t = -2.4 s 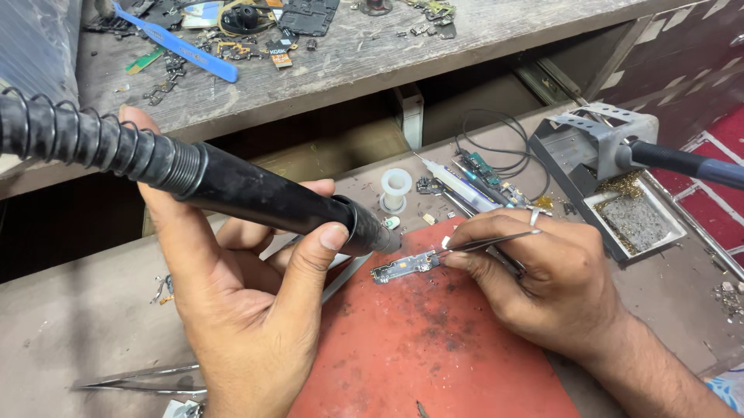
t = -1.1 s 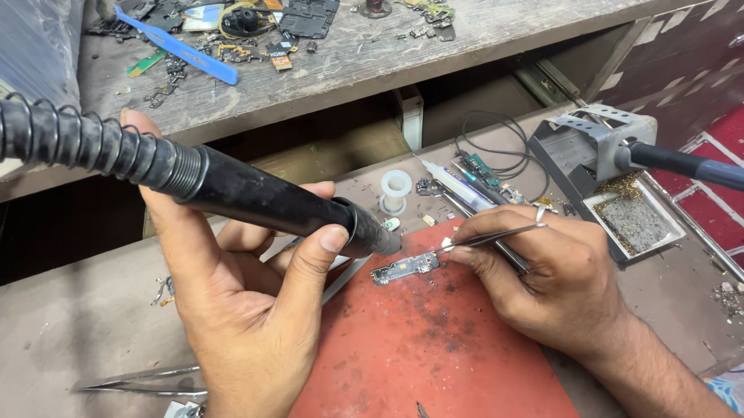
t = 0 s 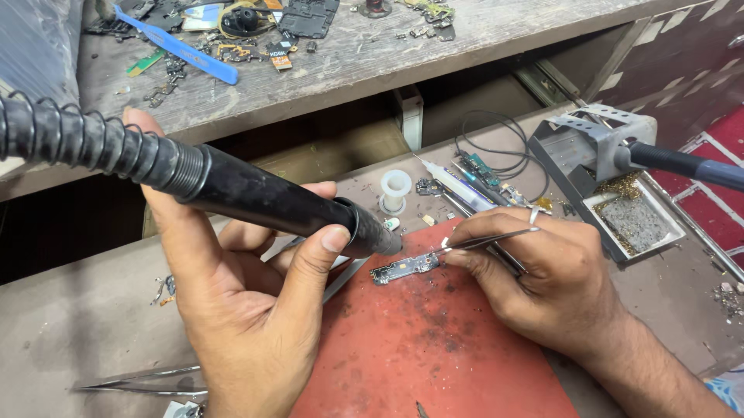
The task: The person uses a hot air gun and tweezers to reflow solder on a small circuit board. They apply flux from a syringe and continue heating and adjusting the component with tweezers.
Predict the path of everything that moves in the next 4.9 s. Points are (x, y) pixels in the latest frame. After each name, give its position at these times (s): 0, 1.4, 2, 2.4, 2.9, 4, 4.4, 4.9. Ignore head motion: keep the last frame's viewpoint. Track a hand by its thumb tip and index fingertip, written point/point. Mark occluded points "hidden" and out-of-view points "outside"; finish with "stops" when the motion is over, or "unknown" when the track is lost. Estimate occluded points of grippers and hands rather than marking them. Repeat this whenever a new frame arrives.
black hot air gun: (263, 199) (276, 205) (277, 206) (265, 202) (263, 201) (266, 204) stops
left hand: (341, 230)/(141, 140) (348, 237)/(153, 146) (353, 236)/(158, 143) (343, 234)/(143, 148) (343, 233)/(136, 142) (343, 233)/(141, 140) stops

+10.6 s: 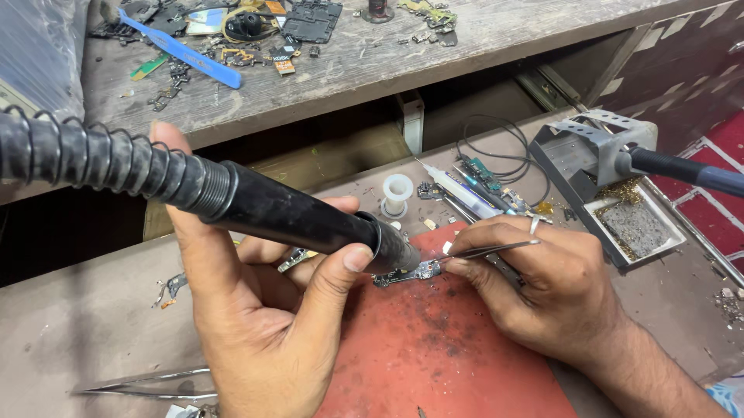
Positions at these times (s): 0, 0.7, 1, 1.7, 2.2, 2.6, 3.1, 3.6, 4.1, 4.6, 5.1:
black hot air gun: (286, 215) (292, 218) (290, 217) (295, 218) (296, 218) (294, 218) (284, 217) (220, 217) (221, 210) stops
metal tweezers: (489, 250) (488, 249) (487, 250) (489, 251) (489, 253) (489, 254) (507, 243) (585, 165) (458, 228) (477, 244) (477, 244)
flux syringe with blue label: (463, 194) (463, 194) (463, 194) (463, 194) (463, 194) (463, 194) (463, 194) (463, 194) (463, 194) (489, 215) (511, 206)
left hand: (357, 250)/(159, 153) (365, 252)/(174, 155) (363, 252)/(170, 153) (368, 249)/(176, 148) (368, 252)/(176, 151) (368, 253)/(175, 150) (358, 248)/(159, 152) (314, 234)/(68, 178) (319, 228)/(67, 164) (325, 227)/(74, 154) (321, 228)/(65, 162)
right hand: (455, 265)/(463, 247) (455, 265)/(463, 247) (454, 266)/(463, 244) (453, 268)/(461, 247) (454, 271)/(462, 251) (453, 271)/(461, 251) (464, 253)/(473, 240) (549, 200)/(553, 177) (463, 239)/(488, 224) (489, 222)/(506, 209) (501, 220)/(522, 200)

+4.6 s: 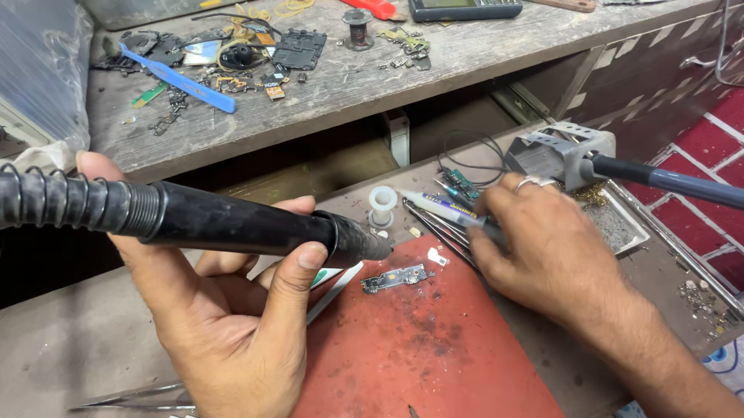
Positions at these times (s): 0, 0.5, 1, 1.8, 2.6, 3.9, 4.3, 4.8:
black hot air gun: (229, 222) (224, 224) (209, 223) (219, 223) (220, 222) (224, 221) (224, 223) (187, 229)
flux syringe with blue label: (472, 222) (492, 213) (551, 181) (559, 149) (500, 197) (495, 214) (499, 216) (518, 206)
left hand: (318, 236)/(87, 176) (315, 238)/(78, 184) (303, 235)/(57, 198) (313, 234)/(78, 181) (315, 233)/(81, 174) (313, 240)/(92, 180) (316, 242)/(92, 183) (288, 227)/(21, 200)
right hand: (473, 229)/(489, 216) (485, 227)/(504, 207) (559, 193)/(552, 172) (556, 160)/(542, 137) (501, 207)/(572, 120) (496, 220)/(574, 156) (505, 223)/(587, 159) (524, 210)/(622, 154)

